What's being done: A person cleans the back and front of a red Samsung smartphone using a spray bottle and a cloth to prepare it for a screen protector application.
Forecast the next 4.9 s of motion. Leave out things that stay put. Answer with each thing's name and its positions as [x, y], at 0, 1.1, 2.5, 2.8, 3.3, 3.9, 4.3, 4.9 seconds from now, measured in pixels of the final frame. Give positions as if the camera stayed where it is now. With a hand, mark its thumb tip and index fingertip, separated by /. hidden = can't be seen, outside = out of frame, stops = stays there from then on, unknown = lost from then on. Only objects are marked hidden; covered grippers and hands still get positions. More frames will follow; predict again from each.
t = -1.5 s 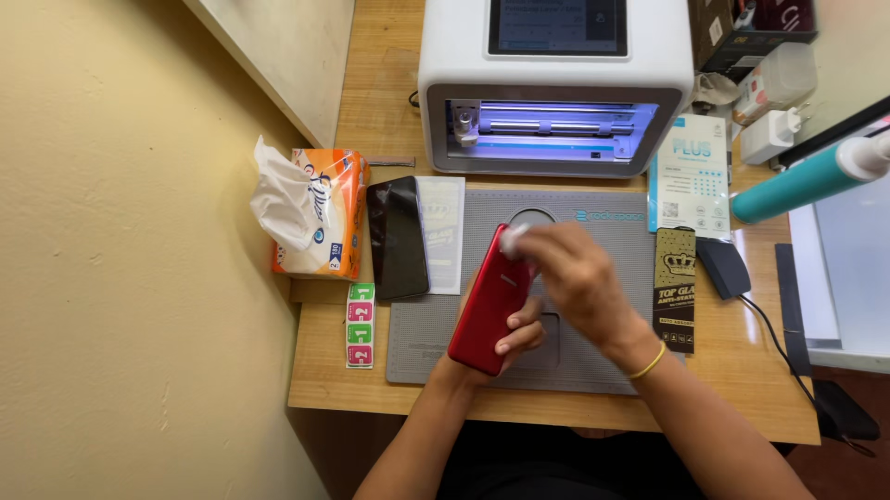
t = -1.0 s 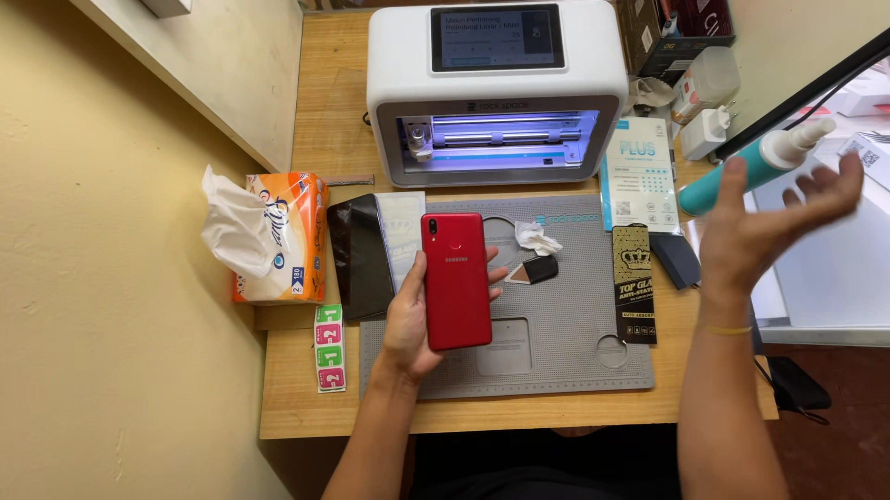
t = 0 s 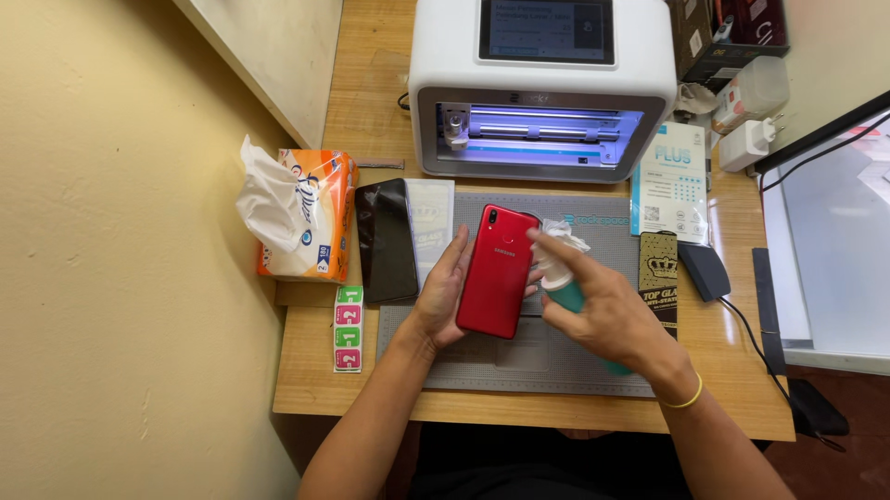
small crumpled white tissue: [565, 233] [565, 233] [506, 256] [470, 306] [487, 247] [505, 218] [510, 231] [490, 304]
teal spray bottle: [570, 296] [748, 171] [774, 190] stops
left hand: [466, 225]/[512, 228] [459, 225]/[523, 229] [467, 230]/[516, 245] [471, 235]/[516, 246] [445, 233]/[514, 244] [469, 236]/[512, 235] [486, 247]/[496, 225] [482, 241]/[488, 222]
right hand: [543, 303]/[528, 224] [735, 142]/[803, 135] [518, 264]/[513, 246] [487, 308]/[484, 308] [498, 257]/[494, 255] [510, 228]/[515, 227] [518, 241]/[515, 239] [505, 310]/[495, 309]

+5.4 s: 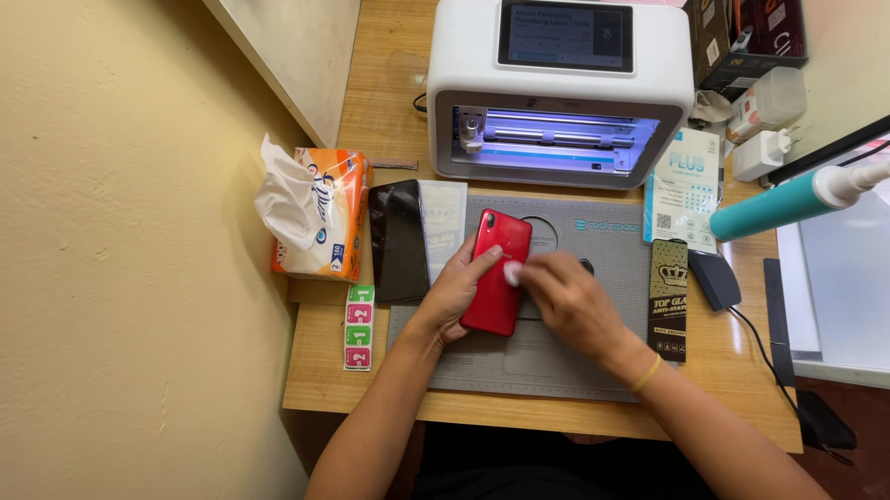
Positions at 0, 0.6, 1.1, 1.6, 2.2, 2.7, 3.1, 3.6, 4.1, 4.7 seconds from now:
small crumpled white tissue: [513, 272] [516, 235] [515, 222] [477, 245] [462, 332] [495, 247] [505, 225] [526, 249] [530, 229] [494, 206]
left hand: [499, 253]/[497, 228] [503, 255]/[497, 224] [502, 244]/[497, 220] [447, 236]/[504, 235] [451, 229]/[500, 226] [479, 238]/[496, 227] [498, 247]/[501, 227] [505, 254]/[504, 233] [502, 253]/[501, 233] [518, 262]/[513, 233]
right hand: [523, 278]/[515, 277] [529, 242]/[516, 241] [520, 231]/[516, 228] [492, 246]/[478, 248] [475, 336]/[461, 337] [507, 254]/[493, 252] [514, 230]/[507, 227] [534, 257]/[524, 259] [539, 240]/[533, 233] [503, 213]/[498, 210]

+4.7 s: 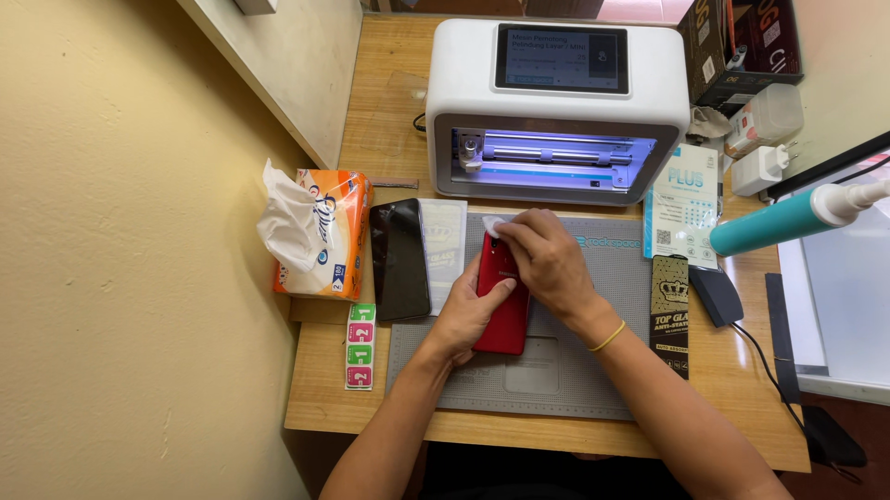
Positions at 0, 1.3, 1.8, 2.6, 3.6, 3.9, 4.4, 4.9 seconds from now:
red Samsung smartphone: [503, 292] [505, 292] [494, 283] [492, 271] [486, 277] [509, 285] [535, 296] [538, 290]
small crumpled white tissue: [494, 225] [521, 267] [516, 318] [484, 334] [580, 281] [579, 286] [650, 276] [562, 275]
small black scraper with white tip: [574, 297] [574, 297] [574, 297] [574, 297] [574, 297] [573, 294] [621, 269] [610, 268]
left hand: [518, 281]/[512, 251] [512, 281]/[510, 254] [497, 265]/[491, 242] [489, 253]/[489, 237] [482, 254]/[485, 230] [521, 268]/[506, 224] [550, 287]/[546, 243] [544, 310]/[526, 257]
right hand: [503, 232]/[498, 229] [533, 273]/[521, 272] [522, 331]/[512, 324] [494, 341]/[485, 341] [588, 292]/[580, 280] [581, 288]/[577, 270] [623, 261]/[640, 255] [568, 277]/[570, 272]

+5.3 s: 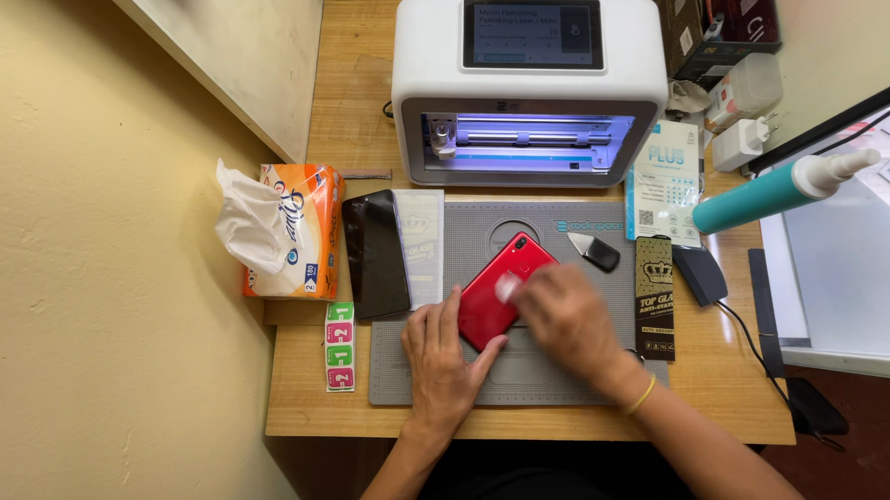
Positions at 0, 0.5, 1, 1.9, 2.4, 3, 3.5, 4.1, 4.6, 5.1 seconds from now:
small crumpled white tissue: [508, 287] [466, 305] [486, 263] [464, 311] [480, 262] [517, 238] [516, 229] [507, 269] [532, 250] [539, 258]
left hand: [505, 338]/[456, 289] [501, 335]/[447, 291] [507, 336]/[445, 288] [506, 339]/[444, 289] [501, 337]/[437, 285] [505, 337]/[442, 284] stops
right hand: [511, 294]/[517, 293] [470, 311]/[475, 313] [498, 271]/[494, 279] [474, 314]/[475, 323] [487, 268]/[489, 277] [502, 251]/[509, 255] [519, 234]/[528, 236] [510, 276]/[511, 273] [536, 255]/[540, 249] [541, 266]/[547, 261]

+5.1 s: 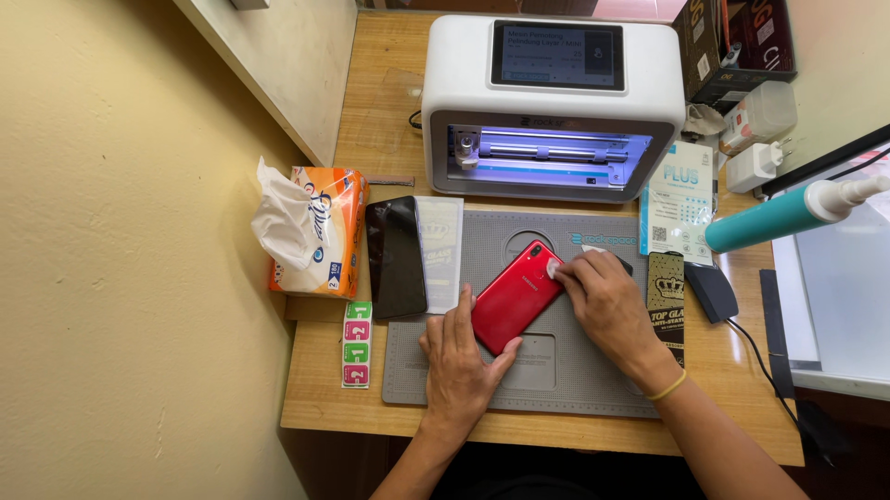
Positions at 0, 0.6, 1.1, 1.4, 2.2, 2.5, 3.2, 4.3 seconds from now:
small crumpled white tissue: [553, 268] [552, 257] [514, 322] [520, 317] [556, 264] [546, 275] [552, 262] [543, 286]
left hand: [520, 341]/[465, 289] [519, 340]/[466, 290] [517, 341]/[466, 290] [517, 340]/[465, 290] [519, 338]/[466, 289] [519, 340]/[466, 290] [521, 342]/[470, 295] [486, 335]/[486, 325]
right hand: [555, 275]/[562, 271] [557, 268]/[562, 263] [521, 333]/[518, 321] [530, 317]/[527, 312] [558, 273]/[566, 272] [548, 284]/[557, 280] [551, 269]/[561, 266] [551, 285]/[538, 274]

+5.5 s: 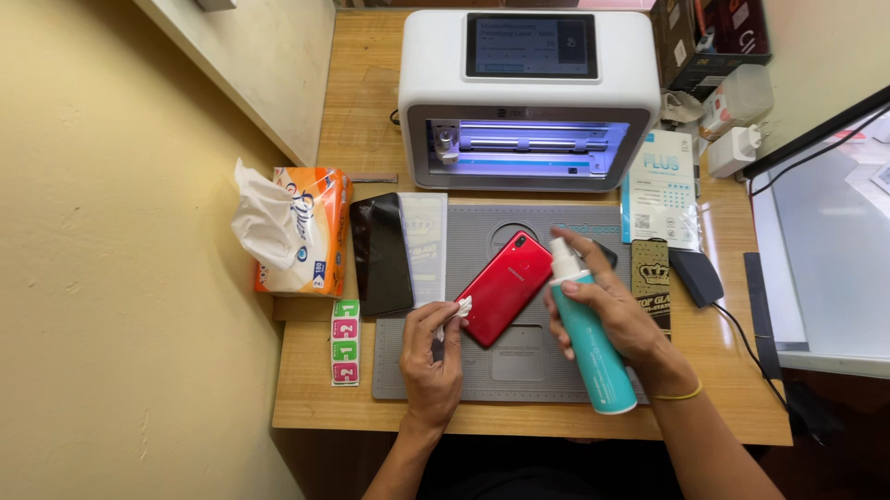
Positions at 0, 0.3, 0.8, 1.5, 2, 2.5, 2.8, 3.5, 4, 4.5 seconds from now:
small crumpled white tissue: [463, 307] [458, 310] [453, 313] [465, 312] [474, 312] [490, 321] [534, 299] [517, 274] [524, 287] [516, 295]
teal spray bottle: [590, 333] [592, 337] [548, 301] [728, 174] [779, 174] [773, 182] stops
left hand: [456, 323]/[454, 305] [456, 323]/[451, 304] [457, 323]/[448, 304] [462, 328]/[455, 304] [470, 330]/[466, 306] [483, 349]/[473, 338] [514, 342]/[496, 306] [494, 345]/[449, 303] stops
right hand: [561, 289]/[551, 228] [565, 291]/[535, 247] [532, 319]/[515, 271] [720, 144]/[781, 129] [778, 144]/[842, 136] [533, 333]/[530, 298] [534, 304]/[526, 277] [521, 283]/[519, 270] [542, 300]/[518, 290] [526, 307]/[514, 293]

